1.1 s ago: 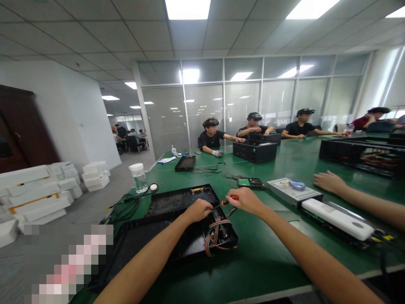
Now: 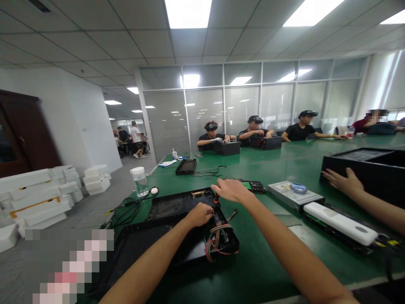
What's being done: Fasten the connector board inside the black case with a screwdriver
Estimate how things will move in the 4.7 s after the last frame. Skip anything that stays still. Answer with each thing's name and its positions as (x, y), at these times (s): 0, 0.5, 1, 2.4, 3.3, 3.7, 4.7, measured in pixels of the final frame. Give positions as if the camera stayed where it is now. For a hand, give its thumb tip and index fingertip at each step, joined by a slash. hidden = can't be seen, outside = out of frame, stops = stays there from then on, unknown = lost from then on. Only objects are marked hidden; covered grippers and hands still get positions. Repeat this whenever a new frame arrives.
orange-handled screwdriver: (216, 199) (215, 198) (225, 204) (253, 270) (238, 203) (235, 202) (234, 201)
black case panel with ribbon cables: (173, 249) (173, 249) (173, 249) (183, 250) (176, 210) stops
black case panel with small connector board: (184, 205) (184, 205) (184, 205) (184, 203) (178, 241) (189, 245) (189, 245)
left hand: (211, 215)/(213, 218) (211, 216)/(212, 218) (209, 216)/(213, 215) (184, 217)/(186, 215) (178, 271)/(181, 263) (201, 217)/(201, 211) (221, 227)/(222, 228)
right hand: (212, 188)/(220, 190) (212, 189)/(220, 190) (230, 197)/(234, 204) (259, 266)/(254, 264) (235, 202)/(231, 194) (231, 204)/(237, 208) (230, 204)/(236, 208)

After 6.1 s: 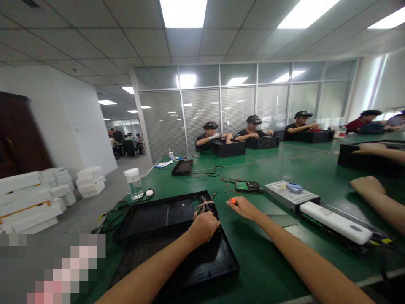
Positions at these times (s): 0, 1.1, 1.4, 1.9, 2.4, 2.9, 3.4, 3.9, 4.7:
orange-handled screwdriver: (232, 200) (230, 201) (231, 198) (233, 196) (229, 209) (230, 210) (228, 210) (228, 210) (228, 213)
right hand: (228, 203)/(233, 208) (227, 205)/(231, 208) (229, 202)/(231, 204) (241, 185)/(239, 189) (232, 196)/(234, 201) (231, 199)/(233, 203) (230, 199)/(226, 200) (228, 199)/(232, 204) (229, 204)/(233, 207)

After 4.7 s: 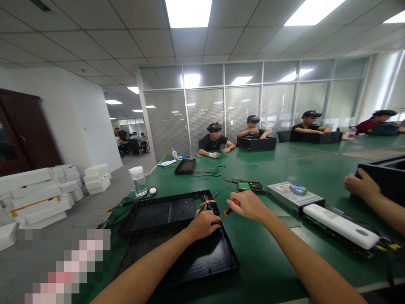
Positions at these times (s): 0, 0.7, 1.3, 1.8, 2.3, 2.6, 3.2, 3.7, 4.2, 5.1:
orange-handled screwdriver: (228, 211) (227, 210) (232, 205) (238, 174) (237, 303) (252, 294) (239, 227) (233, 199) (225, 207) (225, 207)
black case panel with ribbon cables: (169, 215) (169, 215) (169, 215) (169, 215) (169, 211) (169, 212) (166, 235) (170, 243) stops
black case panel with small connector board: (178, 258) (178, 258) (178, 258) (178, 258) (177, 263) (189, 264) (179, 204) stops
left hand: (220, 227)/(221, 225) (220, 228)/(221, 224) (220, 226)/(223, 219) (225, 239)/(220, 236) (180, 221)/(178, 216) (179, 229)/(180, 223) (179, 260)/(180, 255) (186, 261)/(182, 248) (181, 218)/(191, 203) (189, 214)/(189, 216)
right hand: (230, 202)/(234, 205) (229, 204)/(229, 202) (237, 191)/(239, 198) (249, 178)/(244, 178) (235, 286)/(233, 285) (253, 282)/(251, 282) (220, 216)/(216, 212) (234, 203)/(236, 205) (222, 211)/(225, 217) (221, 212)/(223, 218)

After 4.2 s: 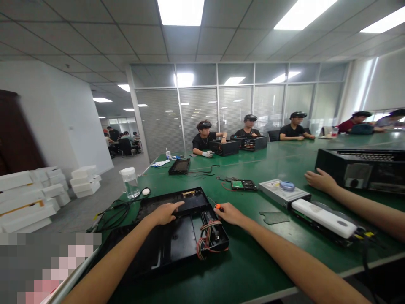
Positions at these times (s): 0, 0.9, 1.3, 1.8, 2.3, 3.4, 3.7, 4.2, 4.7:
orange-handled screwdriver: (218, 206) (217, 206) (221, 203) (219, 203) (215, 200) (216, 202) (215, 202) (209, 203) (210, 204)
left hand: (174, 218)/(184, 203) (182, 214)/(183, 216) (203, 210)/(204, 209) (204, 212)/(206, 211) (203, 215)/(205, 214) stops
right hand: (215, 210)/(218, 216) (214, 211)/(216, 217) (215, 207)/(220, 214) (215, 206)/(220, 215) (220, 204)/(220, 199) (219, 195)/(220, 196) (215, 198)/(217, 198) (209, 198)/(212, 199) (209, 200)/(213, 199)

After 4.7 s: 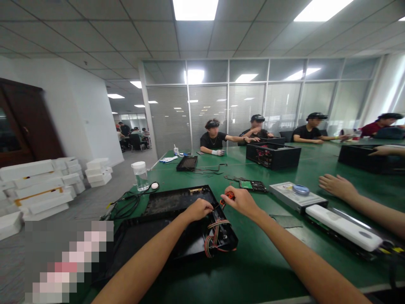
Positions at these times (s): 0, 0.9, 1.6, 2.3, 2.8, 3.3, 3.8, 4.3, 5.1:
orange-handled screwdriver: (223, 201) (222, 199) (218, 197) (238, 181) (227, 222) (259, 278) (253, 222) (250, 195) (237, 201)
black case panel with ribbon cables: (173, 244) (173, 244) (173, 244) (173, 244) (172, 244) (185, 248) (181, 224) (177, 202) (177, 202)
black case panel with small connector board: (182, 202) (182, 202) (182, 202) (182, 202) (182, 202) (181, 200) (183, 209) (177, 241) (177, 241)
left hand: (211, 211)/(215, 212) (211, 211)/(214, 212) (210, 212)/(213, 214) (203, 214)/(205, 216) (197, 215)/(188, 217) (187, 214)/(185, 211) (192, 229)/(188, 226) (188, 268)/(181, 260) (212, 217)/(210, 219)
right hand: (223, 197)/(226, 197) (222, 190)/(227, 193) (217, 189)/(222, 189) (239, 191)/(239, 191) (228, 225)/(223, 222) (261, 270)/(258, 274) (224, 217)/(218, 214) (248, 201)/(249, 202) (235, 205)/(239, 209)

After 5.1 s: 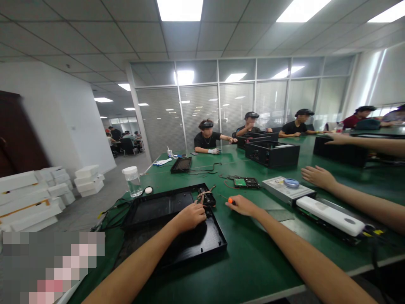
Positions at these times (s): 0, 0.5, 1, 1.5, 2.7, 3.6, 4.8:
orange-handled screwdriver: (230, 200) (230, 200) (231, 199) (221, 199) (222, 200) (212, 200) (210, 203)
left hand: (204, 219)/(203, 221) (206, 212)/(209, 211) (209, 215)/(210, 217) stops
right hand: (227, 205)/(232, 208) (227, 204)/(231, 208) (227, 202)/(232, 207) (232, 194)/(230, 194) (225, 195)/(226, 197) (212, 192)/(214, 193) (206, 191)/(213, 191)

